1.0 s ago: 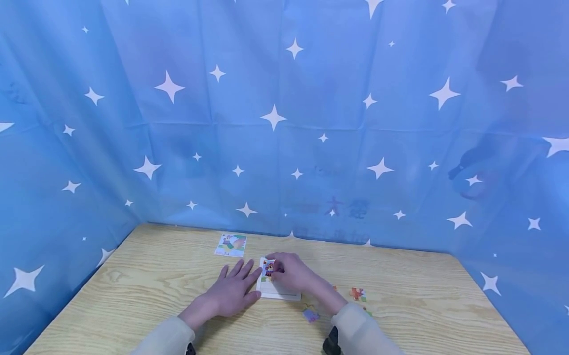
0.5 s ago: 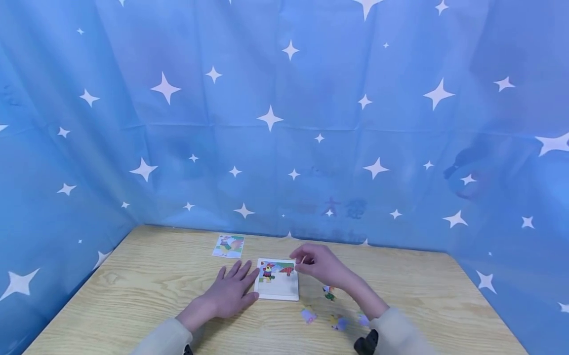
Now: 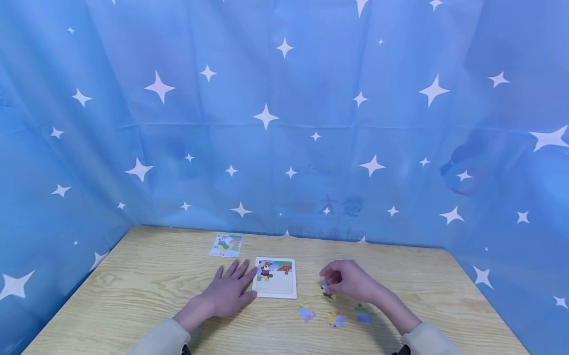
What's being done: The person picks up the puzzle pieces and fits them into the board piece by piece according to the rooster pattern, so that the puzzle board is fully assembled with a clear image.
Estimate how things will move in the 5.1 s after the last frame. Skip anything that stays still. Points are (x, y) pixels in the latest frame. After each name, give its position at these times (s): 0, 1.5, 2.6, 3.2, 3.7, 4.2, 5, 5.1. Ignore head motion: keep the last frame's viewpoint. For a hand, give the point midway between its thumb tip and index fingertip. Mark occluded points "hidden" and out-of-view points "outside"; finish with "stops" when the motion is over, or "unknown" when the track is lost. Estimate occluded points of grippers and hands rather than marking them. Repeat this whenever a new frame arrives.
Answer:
dark green rooster-body puzzle piece: (326, 290) (324, 287) (291, 279) (275, 278) stops
right hand: (329, 284) (332, 287) (298, 268) (284, 269) (281, 269) stops

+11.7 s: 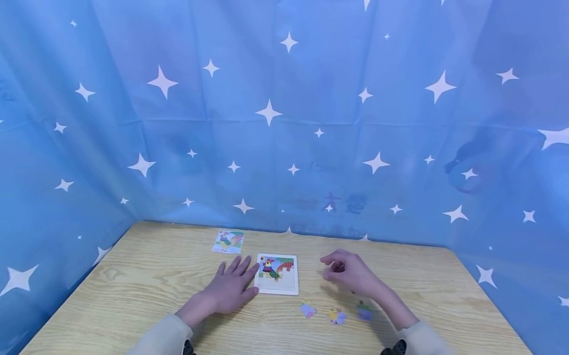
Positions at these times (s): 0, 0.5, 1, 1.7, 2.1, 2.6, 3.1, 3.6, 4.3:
orange-red puzzle piece: (355, 288) (356, 288) (355, 288) (352, 284) (327, 277) (300, 273) (287, 271) stops
right hand: (329, 269) (363, 287) (365, 289) (362, 286) (338, 278) (311, 274) (299, 272) stops

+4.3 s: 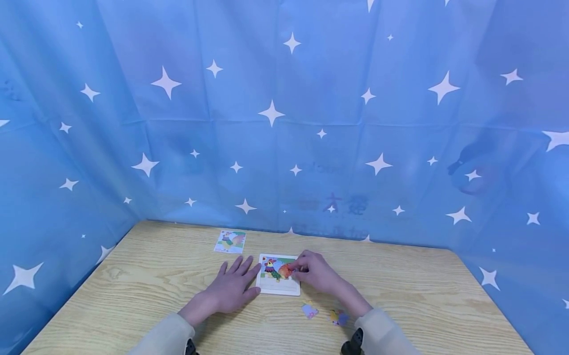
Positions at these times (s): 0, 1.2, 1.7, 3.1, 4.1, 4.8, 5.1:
lavender and pink corner puzzle piece: (310, 311) (310, 311) (310, 311) (309, 310) (310, 307) (276, 279) (269, 279)
right hand: (296, 272) (294, 273) (297, 274) (312, 311) (316, 302) (283, 273) (276, 275)

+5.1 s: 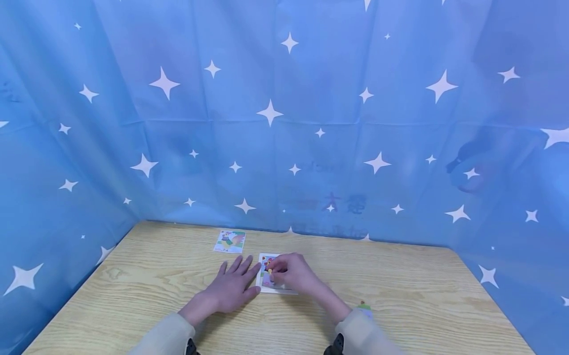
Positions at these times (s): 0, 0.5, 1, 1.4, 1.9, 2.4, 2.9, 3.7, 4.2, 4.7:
right hand: (275, 274) (272, 275) (273, 278) (272, 280) (272, 280) (279, 279) (320, 288) (346, 316) (347, 318) (339, 313)

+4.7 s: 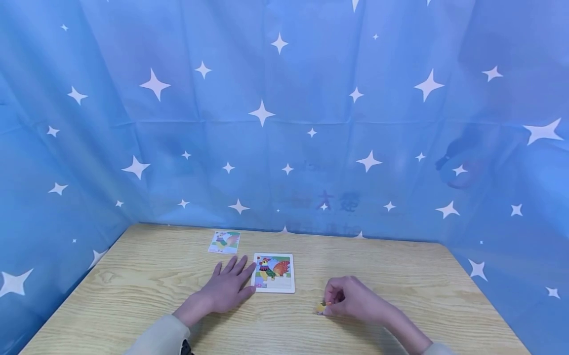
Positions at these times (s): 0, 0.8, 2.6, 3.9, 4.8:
yellow and lavender puzzle piece: (324, 307) (278, 278) (271, 282) stops
right hand: (333, 310) (290, 278) (278, 283) (340, 285) (362, 304)

